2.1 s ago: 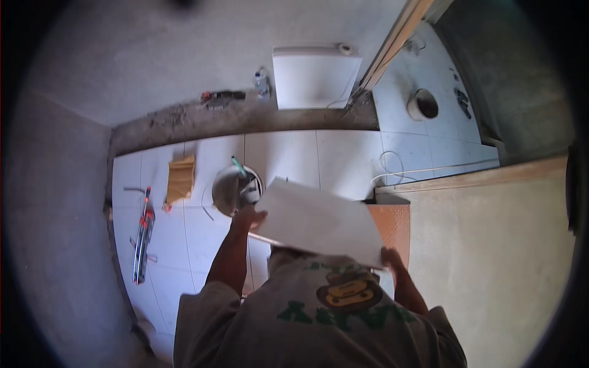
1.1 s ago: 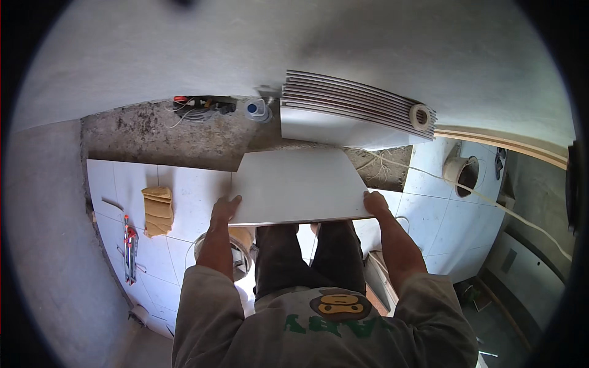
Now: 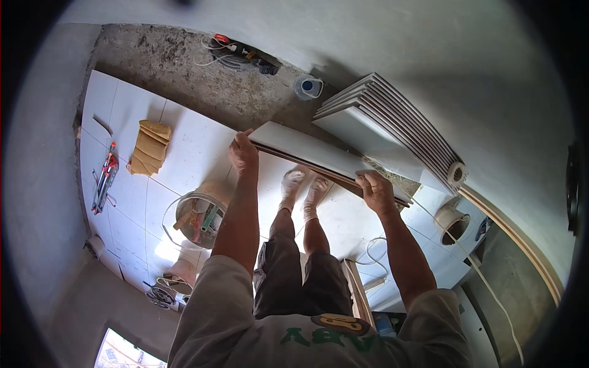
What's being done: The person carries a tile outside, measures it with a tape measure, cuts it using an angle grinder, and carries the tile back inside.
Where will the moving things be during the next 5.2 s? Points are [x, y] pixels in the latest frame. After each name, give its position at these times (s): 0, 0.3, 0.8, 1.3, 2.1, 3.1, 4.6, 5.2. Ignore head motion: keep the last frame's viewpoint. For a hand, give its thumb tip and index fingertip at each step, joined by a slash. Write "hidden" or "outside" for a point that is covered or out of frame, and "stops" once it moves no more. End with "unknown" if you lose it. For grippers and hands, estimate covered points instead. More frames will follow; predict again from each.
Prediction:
plain white tile with terracotta back: [318, 155] [329, 134] [338, 132] stops
white tile with dark specks: [315, 168] [310, 171] [309, 176] [308, 184] [305, 257] [307, 290] [288, 257] [299, 263]
left hand: [239, 135]/[251, 133] [233, 161]/[243, 157] [239, 172]/[243, 170] [240, 166]/[226, 173] [327, 191]/[322, 166] [370, 274]/[384, 265] [359, 257]/[377, 246] [355, 241]/[361, 219]
right hand: [361, 176]/[361, 174] [373, 146]/[375, 143] [382, 203]/[389, 206] [361, 217]/[360, 228] [278, 300]/[274, 296] [246, 299]/[248, 292] [227, 254]/[220, 241] [233, 292]/[218, 286]

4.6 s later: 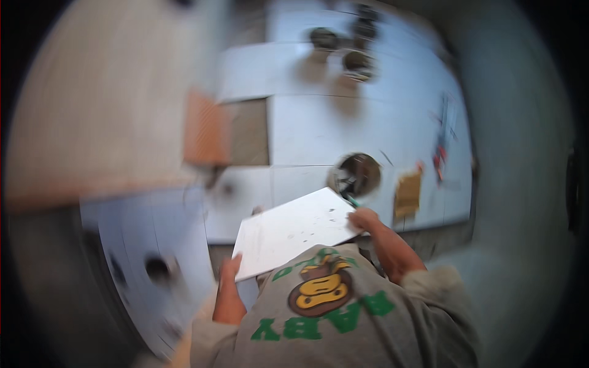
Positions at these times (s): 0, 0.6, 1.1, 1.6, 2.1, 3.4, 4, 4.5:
white tile with dark specks: [294, 230] [288, 242] [274, 235] [281, 202] [281, 191] [272, 214] [225, 239] [153, 247]
left hand: [239, 257]/[229, 264] [263, 278]/[266, 285] [260, 278]/[264, 283] [304, 244]/[316, 248] [325, 227]/[338, 227] [310, 255]/[320, 258] [283, 263]/[296, 260] [196, 289]/[210, 294]
right hand: [346, 220]/[353, 222] [333, 188]/[347, 180] [300, 169]/[312, 156] [250, 136]/[255, 120] [232, 140]/[230, 124] [234, 158]/[234, 145] [174, 213]/[174, 203] [120, 212]/[124, 200]

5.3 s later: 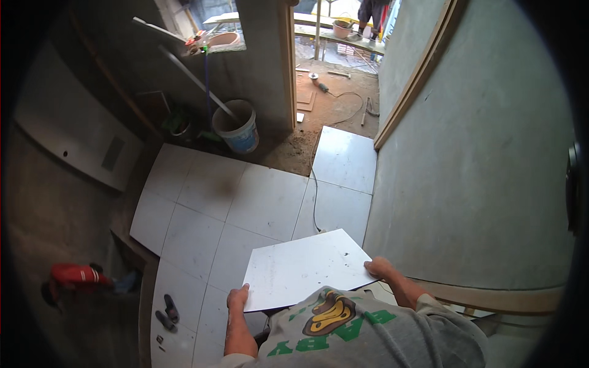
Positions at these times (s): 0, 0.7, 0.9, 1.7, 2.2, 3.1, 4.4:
white tile with dark specks: [306, 269] [323, 162] [336, 140] [349, 97] [318, 81] [289, 104] [288, 104]
left hand: [247, 285]/[238, 293] [270, 150]/[258, 157] [286, 135]/[275, 143] [308, 100]/[300, 111] [292, 89]/[293, 98] [285, 125]/[287, 127] [298, 130]/[299, 135]
right hand: [367, 264]/[373, 268] [374, 167]/[380, 178] [383, 135]/[390, 144] [380, 78]/[386, 85] [343, 60]/[347, 65] [309, 84]/[311, 85] [325, 94]/[327, 91]

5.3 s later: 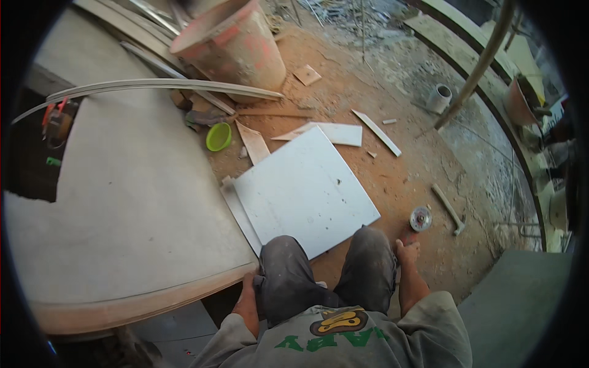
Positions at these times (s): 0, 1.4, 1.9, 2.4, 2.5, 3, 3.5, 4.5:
left hand: [261, 269]/[262, 271] outside outside outside outside outside outside unknown

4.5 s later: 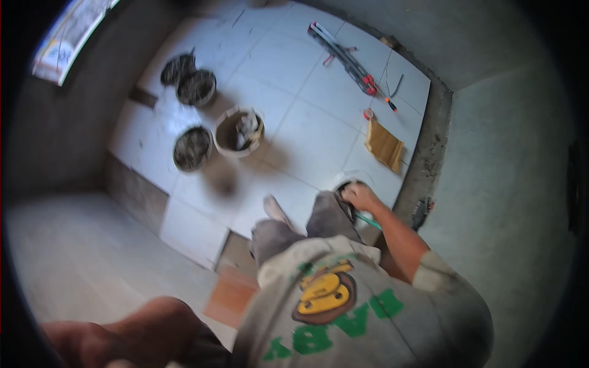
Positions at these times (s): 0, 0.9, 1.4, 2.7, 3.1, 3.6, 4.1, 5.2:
red tape measure: [369, 114] [369, 114] [369, 115] [428, 203] [453, 168] [440, 160] [487, 140] [449, 84]
left hand: [115, 319]/[113, 301] [330, 85]/[324, 80] [350, 86]/[346, 85] [514, 69]/[523, 72] [511, 71]/[519, 72] [509, 77]/[515, 79] [508, 115]/[504, 121] [450, 94]/[446, 91]
right hand: [346, 194]/[349, 194] [373, 129]/[373, 131] [360, 117]/[369, 113] [425, 195]/[421, 200] [449, 161]/[447, 171] [435, 159]/[435, 159] [487, 132]/[481, 147] [545, 122]/[551, 120]

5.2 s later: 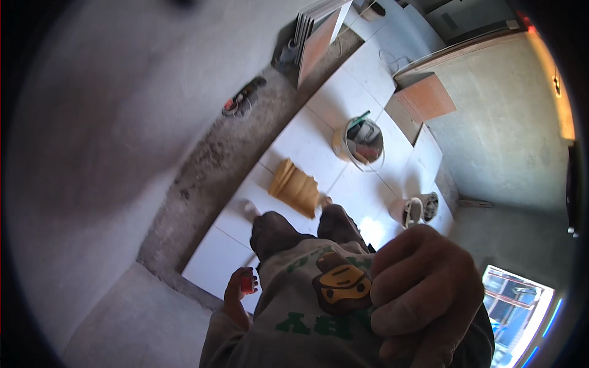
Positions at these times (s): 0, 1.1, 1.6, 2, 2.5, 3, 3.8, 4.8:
red tape measure: [247, 283] [278, 88] [359, 51] [394, 30] [423, 13] [420, 6] outside [435, 22]
left hand: [246, 268]/[251, 270] [289, 86]/[284, 92] [367, 49]/[362, 53] [398, 28]/[395, 30] [432, 14]/[422, 13] [424, 5]/[420, 6] outside [437, 27]/[435, 26]
right hand: [379, 357]/outside [504, 47]/[498, 42] [494, 19]/[491, 14] [469, 15]/[466, 15] [429, 13]/[426, 13] [441, 15]/[441, 17] [428, 17]/[426, 21] [445, 52]/[442, 54]

